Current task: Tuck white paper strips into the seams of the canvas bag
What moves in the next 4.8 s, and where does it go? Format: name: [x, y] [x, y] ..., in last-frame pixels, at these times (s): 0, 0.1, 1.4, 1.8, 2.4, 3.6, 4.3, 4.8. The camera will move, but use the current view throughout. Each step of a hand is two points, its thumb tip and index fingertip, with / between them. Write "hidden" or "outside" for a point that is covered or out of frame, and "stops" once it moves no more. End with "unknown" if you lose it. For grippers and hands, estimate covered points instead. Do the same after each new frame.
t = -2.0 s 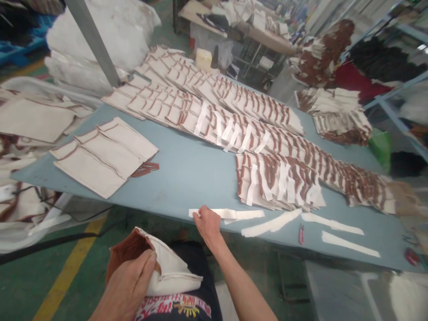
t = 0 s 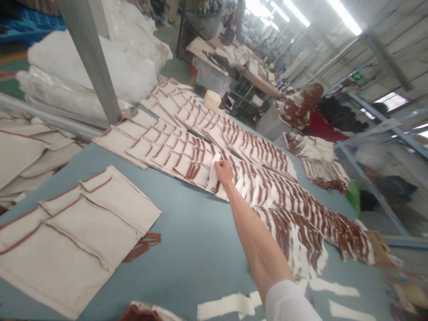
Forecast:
white paper strip: [214, 171] [215, 164] [186, 200] [156, 288] outside hidden outside hidden
right hand: [212, 162]/[215, 162] [211, 165]/[213, 166] [162, 205]/[166, 201] [162, 244]/[163, 249] outside unknown

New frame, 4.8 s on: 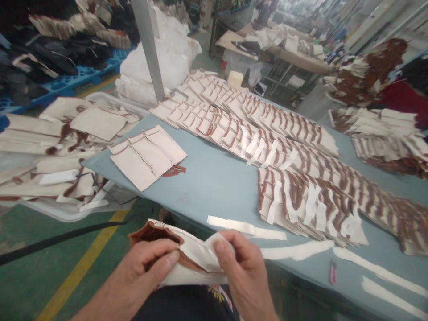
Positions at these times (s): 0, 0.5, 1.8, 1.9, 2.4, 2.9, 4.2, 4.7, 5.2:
cream canvas bag with brown lining: [182, 256] [186, 247] [188, 221] [187, 219] [177, 219] [167, 227] [176, 253] [211, 272] [197, 269]
white paper strip: [214, 245] [216, 244] [214, 234] [216, 235] [203, 249] [204, 271] [207, 292] [202, 281] [214, 288]
left hand: [182, 255]/[182, 273] [192, 226]/[170, 255] [197, 224]/[195, 237] [197, 225]/[197, 240] [188, 228]/[196, 243] [181, 235]/[183, 258] [179, 248]/[189, 266] [181, 245]/[202, 249] [196, 244]/[189, 265]
right hand: [213, 239]/[209, 256] [200, 233]/[202, 248] [204, 216]/[201, 223] [204, 218]/[204, 226] [194, 224]/[203, 225] [189, 238]/[190, 241] [209, 257]/[224, 260] [203, 245]/[210, 250] [217, 249]/[215, 262]

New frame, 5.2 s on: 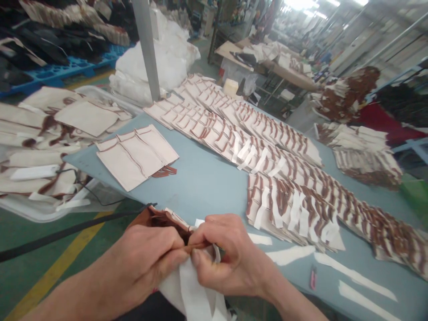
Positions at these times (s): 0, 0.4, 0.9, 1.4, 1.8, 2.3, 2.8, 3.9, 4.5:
cream canvas bag with brown lining: [177, 272] [180, 269] [176, 269] [165, 272] [203, 260] [224, 252] [174, 236] [73, 249] [57, 272]
white paper strip: [192, 292] [185, 288] [161, 302] [134, 303] [154, 287] [182, 264] hidden hidden hidden
left hand: [178, 247]/[169, 268] [183, 245]/[169, 264] [172, 265]/[137, 278] [146, 252]/[115, 286] [180, 241]/[185, 255] [170, 186]/[182, 173] [171, 213]/[178, 218] [102, 206]/[104, 219] [100, 241]/[93, 240]
right hand: [198, 252]/[196, 265] [193, 248]/[195, 259] [188, 257]/[196, 269] [184, 234]/[193, 235] [201, 232]/[216, 229] [218, 206]/[243, 212] [167, 219]/[199, 222] [58, 216]/[126, 217] [91, 240]/[109, 252]

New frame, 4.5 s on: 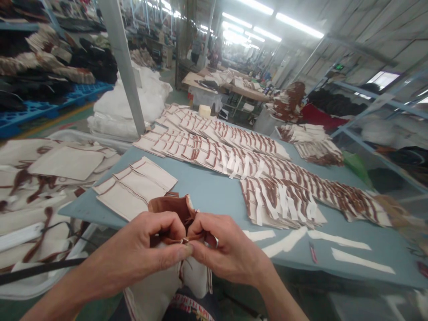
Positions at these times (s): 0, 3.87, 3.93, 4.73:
cream canvas bag with brown lining: [171, 272] [166, 272] [164, 271] [181, 250]
left hand: [185, 248]/[173, 253] [166, 249]/[157, 266] [167, 243]/[154, 264] [158, 221]/[143, 251]
right hand: [184, 246]/[196, 250] [159, 261]/[187, 260] [161, 256]/[186, 259] [198, 219]/[203, 225]

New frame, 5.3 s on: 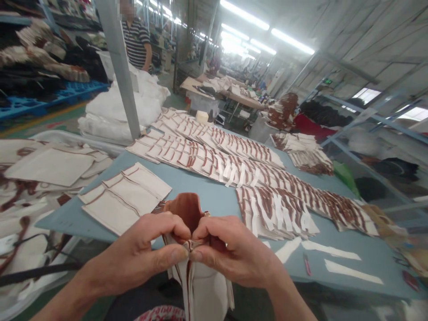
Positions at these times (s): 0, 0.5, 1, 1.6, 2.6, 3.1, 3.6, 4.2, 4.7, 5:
cream canvas bag with brown lining: [194, 276] [185, 278] [185, 285] [185, 296] [192, 310] [198, 289] [199, 278] [198, 274] [223, 284] [211, 297]
left hand: [186, 247]/[182, 252] [174, 244]/[170, 259] [175, 249]/[175, 264] [168, 250]/[174, 265] [181, 259]/[172, 286] [193, 239]/[173, 270] [191, 242]/[165, 270] [181, 277]/[156, 303] unknown
right hand: [183, 257]/[201, 259] [189, 246]/[195, 255] [189, 250]/[196, 257] [187, 258]/[192, 259] [197, 265]/[195, 278] [200, 251]/[198, 263] [196, 245]/[201, 259] [205, 233]/[206, 247] [225, 261]/[226, 260] [203, 270]/[213, 268]

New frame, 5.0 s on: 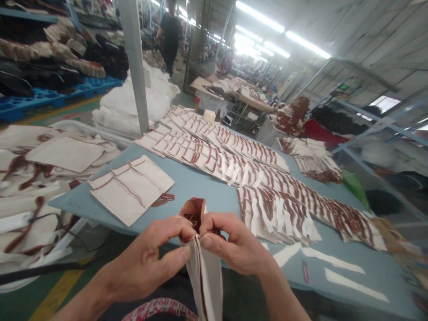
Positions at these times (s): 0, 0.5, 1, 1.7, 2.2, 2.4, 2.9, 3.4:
cream canvas bag with brown lining: [203, 272] [183, 285] [185, 294] [185, 298] [183, 299] [184, 300] [185, 296] [180, 292]
left hand: [189, 243]/[190, 256] [182, 258]/[167, 278] [180, 264]/[169, 284] [180, 270]/[174, 286] [179, 266]/[172, 289] [181, 270]/[173, 292] [181, 263]/[175, 280] [179, 261]/[171, 281]
right hand: [197, 242]/[207, 248] [176, 280]/[197, 263] [194, 269]/[203, 273] [190, 267]/[198, 272] [188, 271]/[192, 272] [193, 273]/[195, 280] [193, 264]/[192, 263] [193, 261]/[194, 273]

